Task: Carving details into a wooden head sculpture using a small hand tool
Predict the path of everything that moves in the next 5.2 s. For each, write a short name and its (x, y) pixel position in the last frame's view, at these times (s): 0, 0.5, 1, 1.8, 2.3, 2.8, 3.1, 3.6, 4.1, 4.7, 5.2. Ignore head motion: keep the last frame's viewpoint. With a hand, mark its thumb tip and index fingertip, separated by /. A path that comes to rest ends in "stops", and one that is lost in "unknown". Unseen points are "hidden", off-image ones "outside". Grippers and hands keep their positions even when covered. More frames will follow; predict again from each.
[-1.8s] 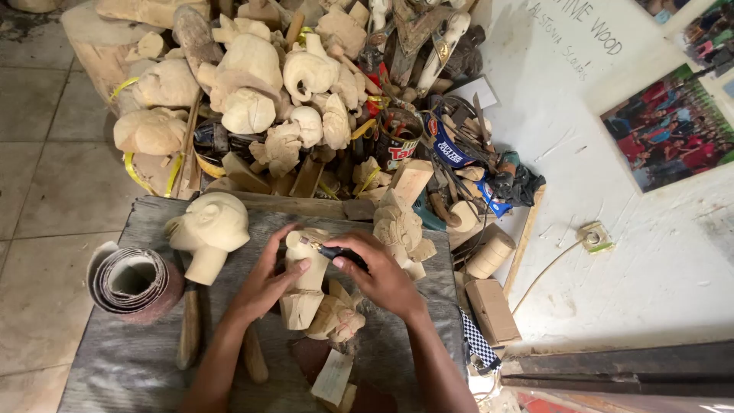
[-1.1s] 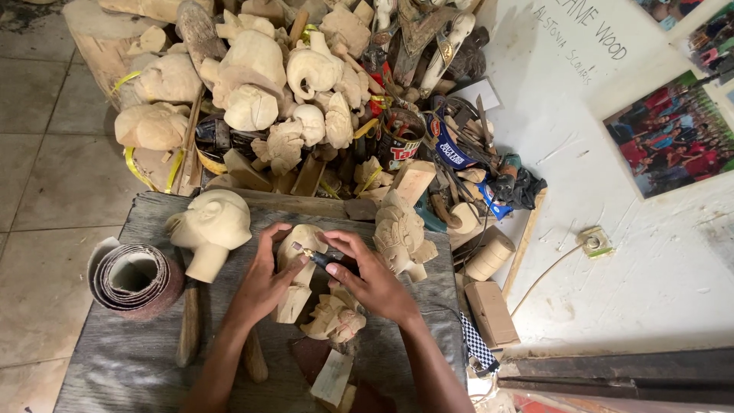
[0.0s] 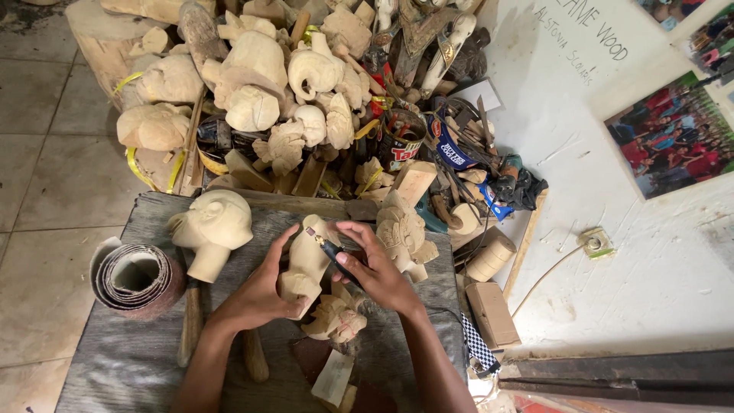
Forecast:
pale wooden animal head carving with faceted neck: (306, 266) (320, 277) (318, 282) (297, 282) (297, 283) (299, 270) (304, 264) (308, 265) (307, 262) (303, 265) (300, 262)
black corded rotary carving tool: (338, 257) (352, 260) (355, 265) (355, 253) (354, 254) (351, 256) (338, 268) (345, 269) (364, 238) (359, 243) (357, 242)
left hand: (309, 309)/(299, 223) (301, 262)/(311, 228) (306, 272)/(304, 238) (292, 261)/(297, 233) (293, 262)/(297, 236) (304, 242)/(307, 219) (315, 235)/(317, 212) (308, 315)/(315, 218) (305, 311)/(312, 210) (299, 322)/(310, 216) (314, 234)/(320, 215)
right hand: (339, 255)/(339, 227) (349, 245)/(343, 224) (354, 244)/(345, 229) (345, 259)/(335, 246) (342, 260)/(334, 249) (350, 254)/(341, 237) (337, 263)/(328, 249) (345, 259)/(335, 248) (363, 243)/(359, 227) (350, 248)/(345, 236) (349, 249)/(344, 236)

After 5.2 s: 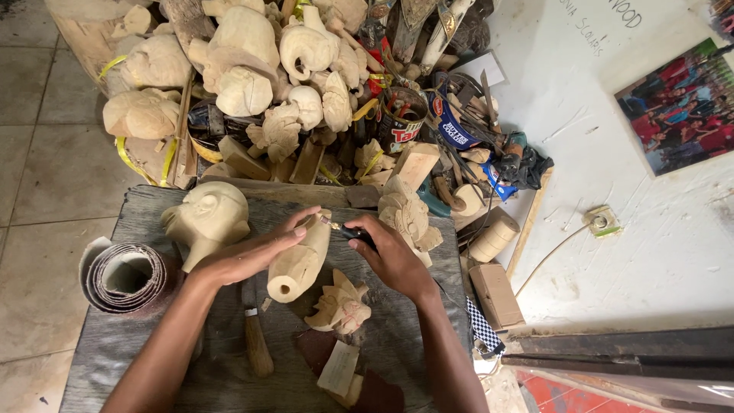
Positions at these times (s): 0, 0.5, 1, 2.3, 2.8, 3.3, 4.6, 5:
left hand: (313, 230)/(319, 207) (317, 240)/(329, 212) (312, 234)/(322, 209) (314, 236)/(325, 212) (316, 237)/(326, 210) (316, 239)/(326, 211) (317, 238)/(325, 204) (317, 246)/(324, 210)

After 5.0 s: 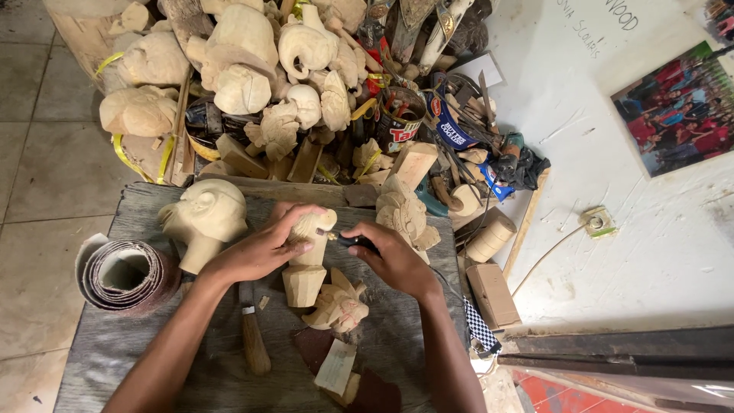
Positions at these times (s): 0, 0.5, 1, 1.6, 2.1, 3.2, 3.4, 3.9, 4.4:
left hand: (314, 243)/(322, 208) (313, 252)/(323, 212) (325, 272)/(315, 209) (318, 304)/(316, 208) (314, 297)/(309, 203) (323, 296)/(315, 198) stops
right hand: (347, 249)/(343, 241) (348, 252)/(344, 246) (349, 256)/(346, 251) (350, 262)/(344, 258) (349, 261)/(342, 258) (347, 249)/(342, 244) (347, 257)/(342, 254) (347, 252)/(342, 247) (349, 249)/(345, 244)

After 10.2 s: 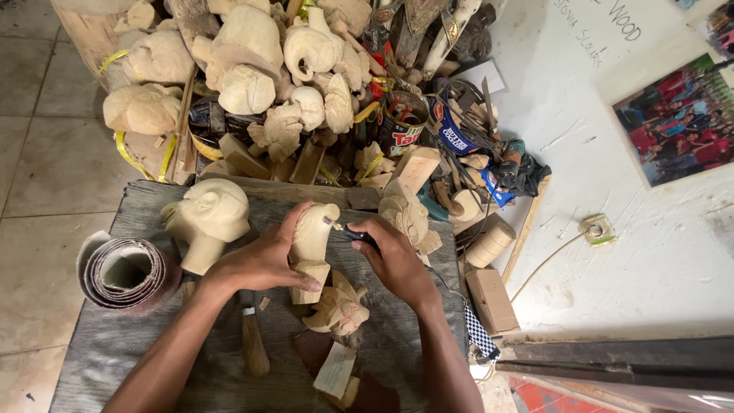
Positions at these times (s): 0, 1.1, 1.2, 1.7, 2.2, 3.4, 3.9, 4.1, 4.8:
black corded rotary carving tool: (360, 236) (365, 245) (364, 247) (350, 249) (348, 245) (348, 244) stops
left hand: (326, 295)/(310, 201) (320, 254)/(304, 205) (321, 248)/(300, 207) (321, 259)/(313, 207) (317, 260)/(309, 210) (321, 252)/(307, 207) stops
right hand: (354, 248)/(348, 239) (360, 255)/(353, 242) (360, 256)/(352, 242) (346, 261)/(340, 244) (344, 263)/(338, 247) (343, 259)/(342, 246) stops

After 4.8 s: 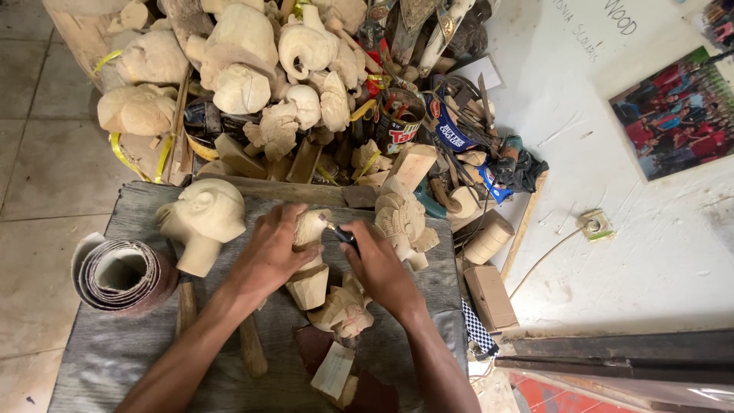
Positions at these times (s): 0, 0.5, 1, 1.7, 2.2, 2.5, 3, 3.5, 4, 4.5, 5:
left hand: (317, 251)/(304, 209) (311, 242)/(290, 199) (317, 242)/(294, 202) stops
right hand: (340, 254)/(338, 238) (340, 248)/(344, 226) (340, 257)/(327, 221) (336, 254)/(325, 229) (338, 260)/(327, 232) (333, 256)/(324, 229) (337, 263)/(328, 239) (343, 261)/(333, 237) (339, 254)/(327, 227) (335, 260)/(323, 232) (336, 265)/(328, 234)

